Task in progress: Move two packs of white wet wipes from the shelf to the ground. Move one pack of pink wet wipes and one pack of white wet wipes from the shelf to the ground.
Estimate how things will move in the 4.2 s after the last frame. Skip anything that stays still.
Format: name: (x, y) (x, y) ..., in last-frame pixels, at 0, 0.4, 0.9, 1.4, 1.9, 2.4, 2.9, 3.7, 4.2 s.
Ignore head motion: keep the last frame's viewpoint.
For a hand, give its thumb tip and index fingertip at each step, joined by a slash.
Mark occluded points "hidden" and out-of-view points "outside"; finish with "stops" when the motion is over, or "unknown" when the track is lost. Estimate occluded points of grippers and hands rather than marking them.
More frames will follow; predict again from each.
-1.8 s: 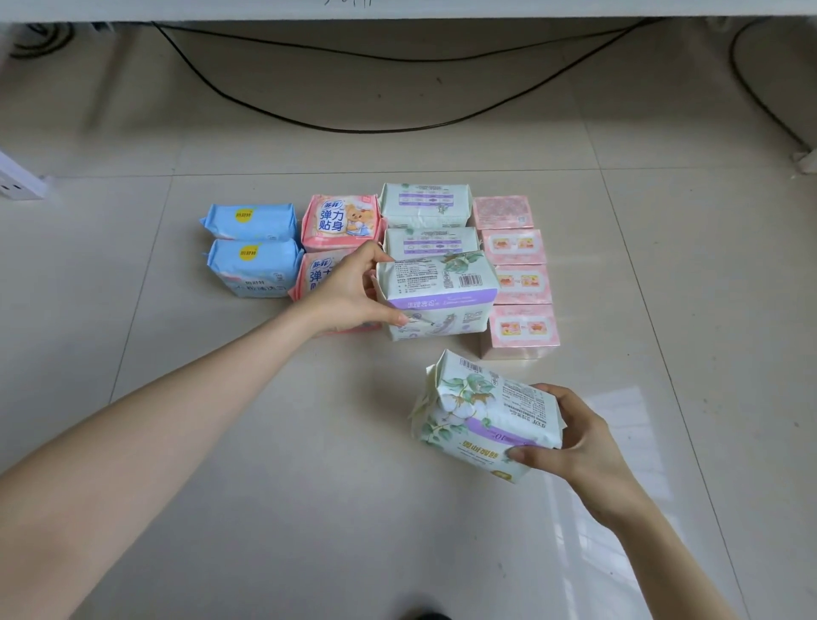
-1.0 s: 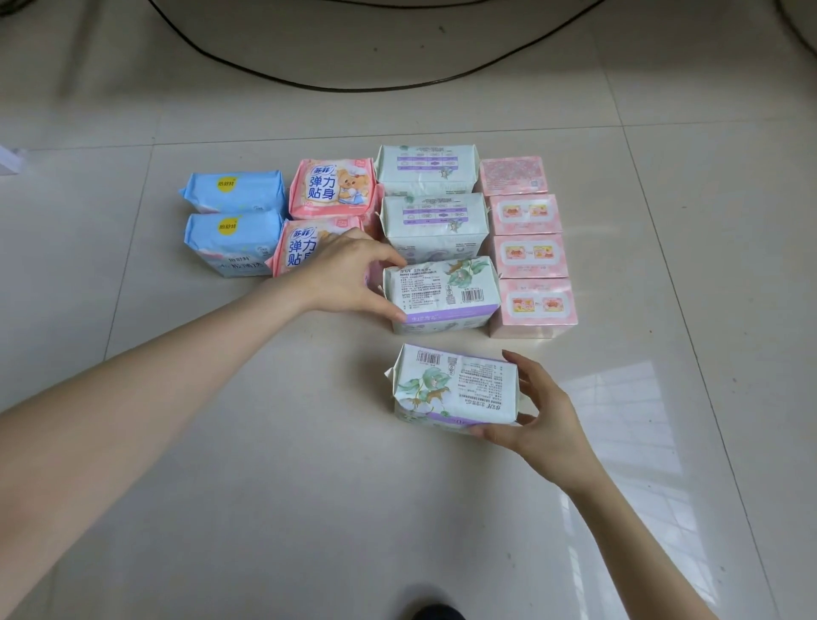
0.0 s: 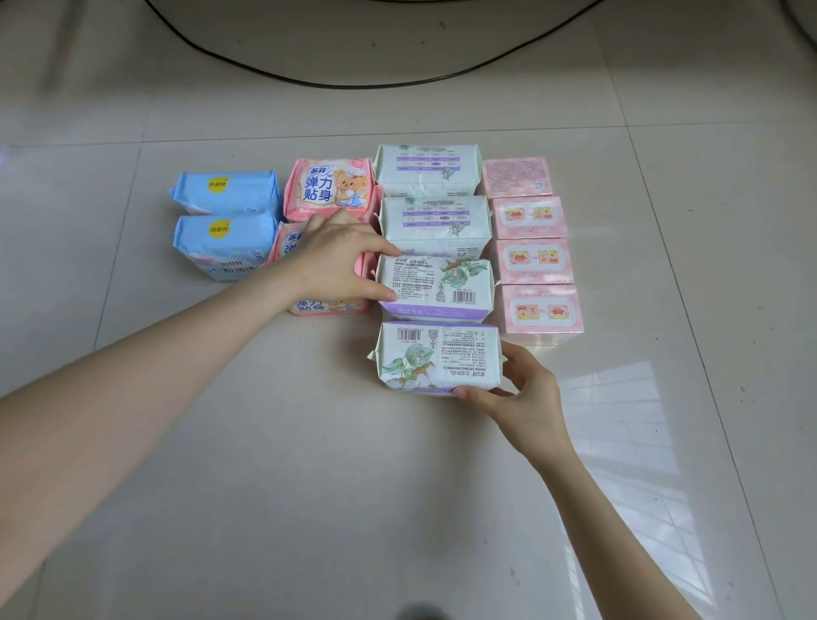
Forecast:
white and purple wipes pack: (437, 289) (437, 259) stops
left hand: (395, 294)/(400, 247) (381, 294)/(382, 245) (296, 303)/(296, 187) unknown
right hand: (458, 391)/(482, 343) (471, 383)/(506, 339) (522, 383)/(575, 231) unknown

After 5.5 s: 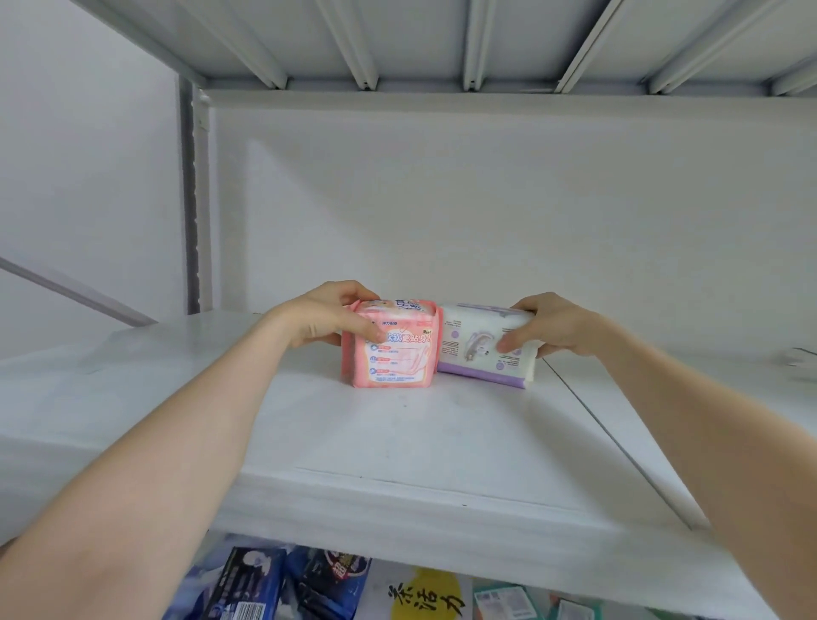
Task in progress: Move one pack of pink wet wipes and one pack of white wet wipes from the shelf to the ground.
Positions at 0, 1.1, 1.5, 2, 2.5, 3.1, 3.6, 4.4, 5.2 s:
pink wipes pack with bear: (392, 344) (356, 543) hidden hidden hidden hidden outside outside outside
white and purple wipes pack: (486, 344) (742, 497) hidden hidden hidden hidden hidden hidden hidden
left hand: (383, 341)/(384, 308) (297, 556)/(301, 385) unknown
right hand: (503, 352)/(503, 329) outside/(808, 476) unknown

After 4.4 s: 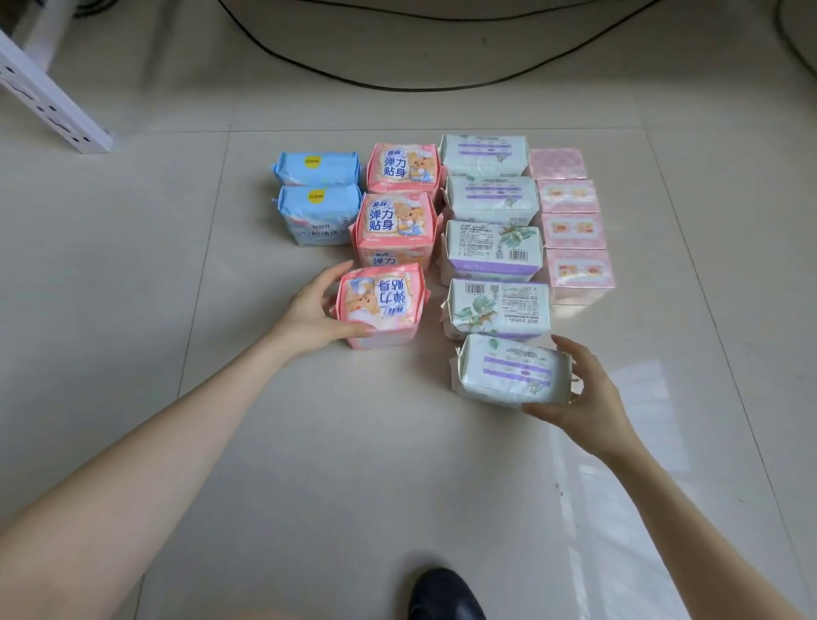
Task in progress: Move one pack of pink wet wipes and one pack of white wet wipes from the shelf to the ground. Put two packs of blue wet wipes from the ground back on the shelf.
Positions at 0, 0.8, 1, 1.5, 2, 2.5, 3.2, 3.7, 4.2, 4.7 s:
pink wipes pack with bear: (382, 306) (393, 288) stops
white and purple wipes pack: (513, 372) (510, 365) (511, 365) (512, 353) stops
light blue wipes pack: (317, 169) (317, 169) (317, 169) (317, 169) (317, 169) (317, 169) (317, 169) (317, 169) (324, 165) (250, 119)
light blue wipes pack: (319, 213) (319, 213) (319, 213) (319, 213) (319, 213) (319, 213) (319, 213) (319, 213) (321, 210) (296, 165)
left hand: (370, 330)/(355, 264) (376, 291)/(371, 269) (377, 292)/(370, 270) (357, 310)/(342, 278) (305, 274)/(303, 207) (153, 93)/(170, 34) (259, 176)/(266, 141) (296, 173)/(309, 146) (304, 172)/(308, 155) (235, 137)/(231, 120)
right hand: (522, 408)/(548, 340) (522, 390)/(545, 346) (523, 390)/(545, 346) (541, 382)/(571, 336) (576, 333)/(605, 242) (375, 128)/(428, 62) (336, 229)/(356, 178) (333, 221)/(355, 191) (333, 223)/(351, 203) (306, 182)/(322, 157)

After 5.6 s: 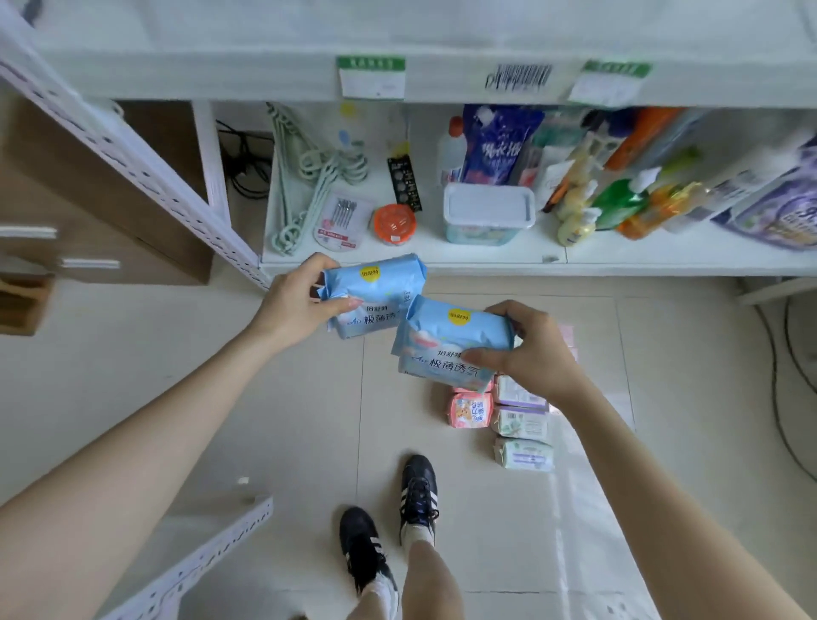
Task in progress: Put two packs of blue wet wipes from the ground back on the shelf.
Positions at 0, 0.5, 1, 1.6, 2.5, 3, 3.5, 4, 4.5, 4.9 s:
light blue wipes pack: (374, 295) outside hidden hidden hidden hidden hidden hidden hidden hidden
light blue wipes pack: (453, 341) (495, 132) hidden hidden hidden hidden hidden hidden hidden hidden
left hand: (359, 303)/(340, 280) outside unknown
right hand: (464, 359)/(478, 326) (548, 188)/(602, 30) unknown

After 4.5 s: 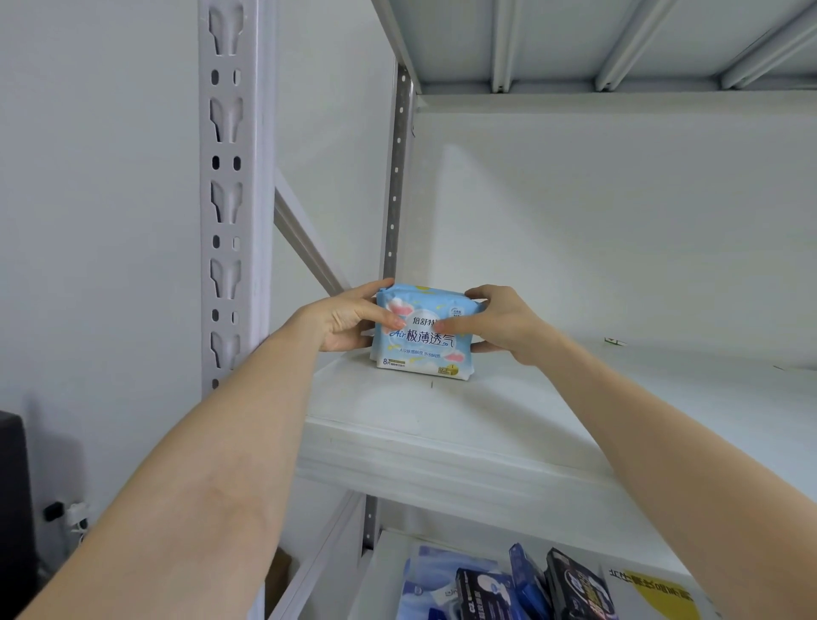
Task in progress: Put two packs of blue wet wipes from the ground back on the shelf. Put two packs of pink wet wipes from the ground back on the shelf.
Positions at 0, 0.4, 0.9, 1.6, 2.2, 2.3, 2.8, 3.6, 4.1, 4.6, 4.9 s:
left hand: (405, 330)/(409, 289) (402, 332)/(397, 286) (409, 307)/(375, 263) (490, 590)/(454, 448) unknown
right hand: (434, 329)/(463, 299) (431, 328)/(468, 294) (453, 330)/(491, 277) (628, 591)/(666, 472) unknown

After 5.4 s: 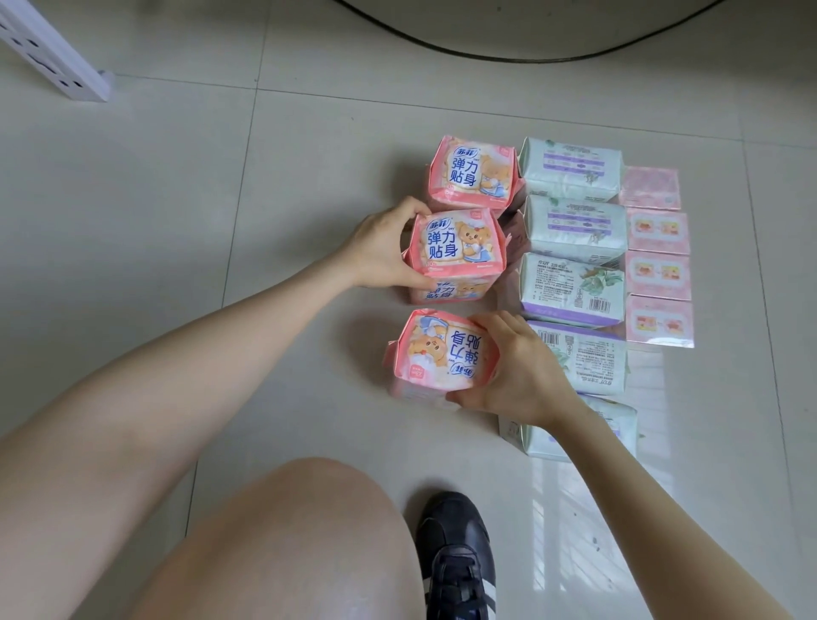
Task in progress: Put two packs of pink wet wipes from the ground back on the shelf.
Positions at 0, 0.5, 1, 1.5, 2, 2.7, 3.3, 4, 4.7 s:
pink wipes pack with bear: (443, 354) (474, 350) (674, 251) hidden hidden hidden hidden hidden hidden
pink wipes pack with bear: (456, 253) (446, 252) (485, 71) hidden hidden hidden hidden hidden hidden
left hand: (432, 289)/(425, 222) (420, 271)/(406, 216) (428, 173)/(370, 114) unknown
right hand: (449, 399)/(467, 320) (476, 382)/(486, 304) (596, 353)/(597, 257) unknown

